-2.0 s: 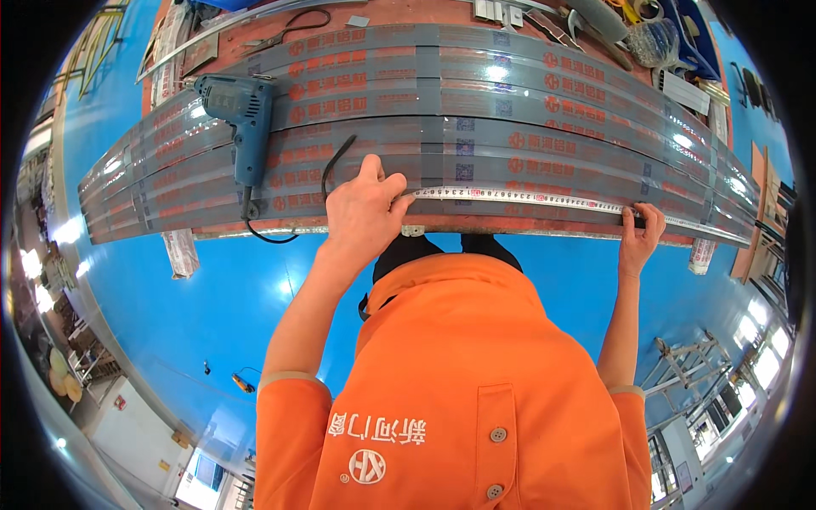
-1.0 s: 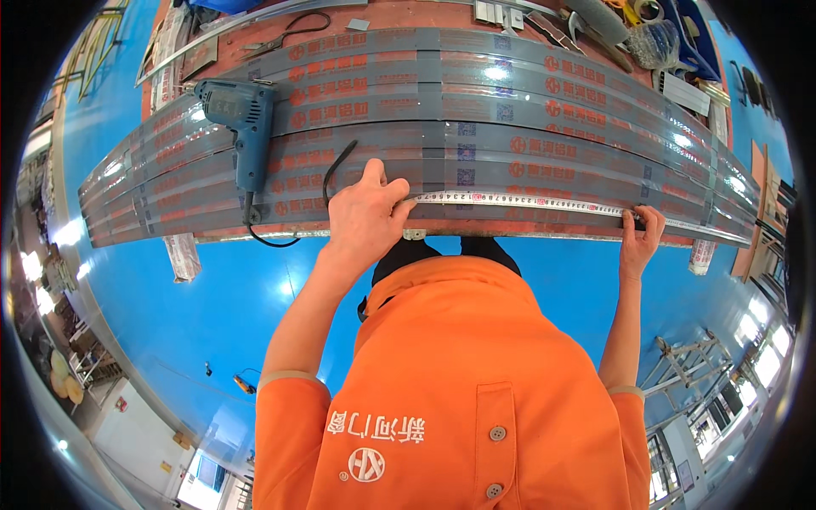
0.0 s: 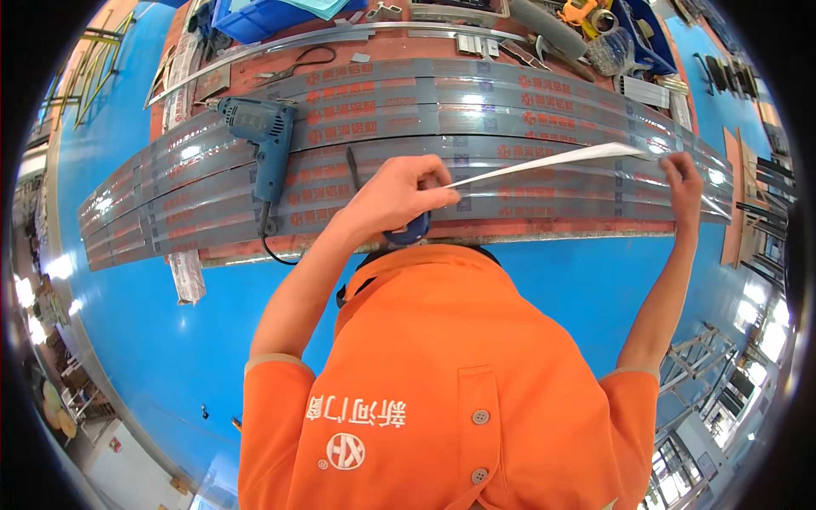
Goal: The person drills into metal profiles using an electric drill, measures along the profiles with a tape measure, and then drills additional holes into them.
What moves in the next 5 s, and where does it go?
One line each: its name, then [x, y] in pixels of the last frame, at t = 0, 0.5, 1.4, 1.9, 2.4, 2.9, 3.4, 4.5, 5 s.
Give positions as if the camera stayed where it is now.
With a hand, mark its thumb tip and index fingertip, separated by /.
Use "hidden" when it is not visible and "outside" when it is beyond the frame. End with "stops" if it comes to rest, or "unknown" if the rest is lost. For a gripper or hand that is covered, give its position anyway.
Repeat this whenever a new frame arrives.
blue corded electric drill: [270, 135] [270, 135] [264, 135] [316, 143] [583, 318] [482, 327] [464, 301] [465, 297] [464, 292]
blue tape measure: [407, 226] [367, 201] [216, 288] [213, 124] [278, 52] stops
left hand: [446, 195]/[442, 194] [406, 176]/[405, 174] [202, 255]/[205, 253] [192, 99]/[201, 104] [420, 236]/[436, 221] [457, 291]/[505, 317] [440, 264]/[492, 305] [438, 259]/[491, 301] [433, 259]/[489, 296]
right hand: [660, 161]/[664, 163] [466, 144]/[466, 125] [265, 166]/[306, 121] [332, 186]/[342, 172] [553, 353]/[586, 336] [465, 403]/[491, 350] [443, 375]/[488, 323] [457, 368]/[494, 310] [455, 361]/[494, 300]

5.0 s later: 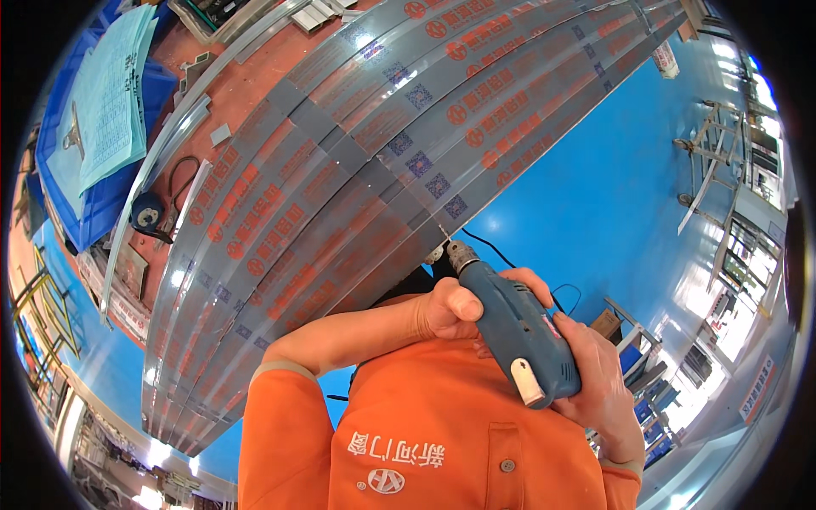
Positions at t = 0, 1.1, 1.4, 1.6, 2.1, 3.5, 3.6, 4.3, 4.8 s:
blue corded electric drill: [523, 334] [509, 340] [515, 341] [512, 340] [506, 338] [499, 340] [505, 338] [549, 310] [461, 143]
left hand: [470, 312]/[542, 295] [445, 295]/[532, 283] [458, 303]/[539, 292] [452, 303]/[534, 290] [453, 299]/[533, 286] [437, 298]/[523, 277] [441, 297]/[525, 275] [483, 276]/[567, 264] [324, 108]/[486, 93]
right hand: [545, 378]/[556, 318] [547, 374]/[540, 310] [551, 378]/[551, 312] [549, 375]/[548, 312] [545, 376]/[539, 314] [555, 361]/[535, 307] [559, 364]/[540, 304] [580, 377]/[584, 291] [559, 226]/[488, 67]

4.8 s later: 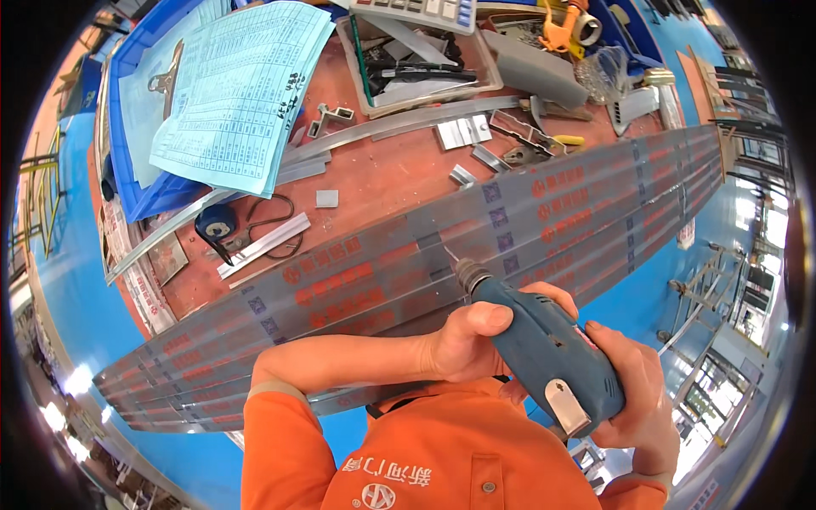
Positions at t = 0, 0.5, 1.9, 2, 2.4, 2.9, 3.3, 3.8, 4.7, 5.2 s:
blue corded electric drill: [551, 354] [543, 309] [519, 312] [520, 307] [501, 304] [497, 295] [541, 393] [476, 400] [448, 418] [337, 363]
left hand: [501, 314]/[567, 311] [490, 269]/[560, 274] [444, 259]/[546, 259] [442, 265]/[542, 262] [422, 285]/[506, 264] [420, 234]/[477, 228] [517, 391]/[540, 348] [451, 386]/[463, 370] [411, 409]/[417, 396] [285, 334]/[292, 315]
right hand: [573, 400]/[586, 332] [581, 362]/[576, 277] [592, 360]/[552, 280] [589, 356]/[547, 281] [562, 336]/[535, 258] [538, 321]/[521, 247] [526, 404]/[551, 367] [486, 401]/[486, 369] [549, 263]/[552, 250] [559, 239]/[564, 233]

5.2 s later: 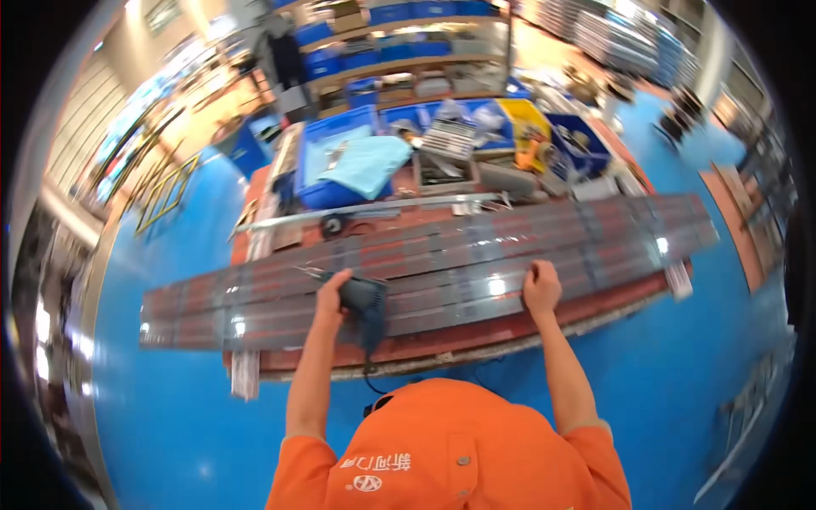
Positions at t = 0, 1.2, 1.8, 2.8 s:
blue corded electric drill: [365, 301] [353, 262] stops
left hand: [345, 272]/[352, 275] [318, 370]/[321, 371] [449, 355]/[451, 352] [408, 401]/[406, 401]
right hand: [532, 273]/[533, 266] [429, 379]/[433, 371] [488, 269]/[489, 264] [523, 461]/[521, 464]

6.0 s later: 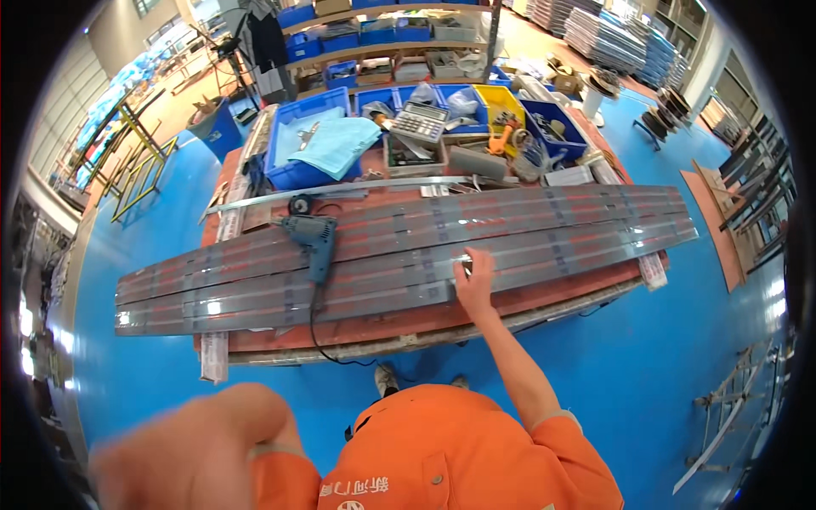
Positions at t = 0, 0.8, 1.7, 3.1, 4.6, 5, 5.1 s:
blue corded electric drill: [316, 238] [316, 238] [322, 239] outside hidden [582, 257] [579, 253]
left hand: outside [298, 312]/[298, 309] [300, 304]/[299, 297] [291, 290]/[293, 295] [617, 269]/[615, 281] [561, 224]/[565, 232] [557, 218]/[557, 225]
right hand: [456, 264]/[460, 252] [392, 226]/[394, 226] [328, 265]/[357, 248] outside [568, 425]/[570, 417] [614, 453]/[608, 434] [625, 452]/[617, 431]

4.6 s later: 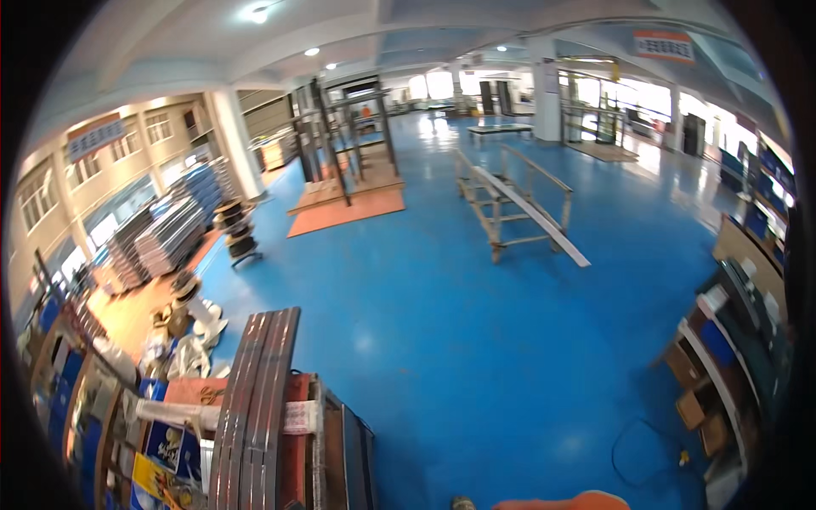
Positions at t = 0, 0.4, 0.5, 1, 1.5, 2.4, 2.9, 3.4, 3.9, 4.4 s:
right hand: [468, 509]/[463, 500] [501, 492]/[478, 491] [501, 488]/[475, 489] [417, 461]/[399, 459] [383, 456]/[373, 456] [388, 455]/[384, 458] [377, 468]/[370, 461] [392, 468]/[386, 457] [391, 464]/[391, 463] [391, 459]/[389, 456]

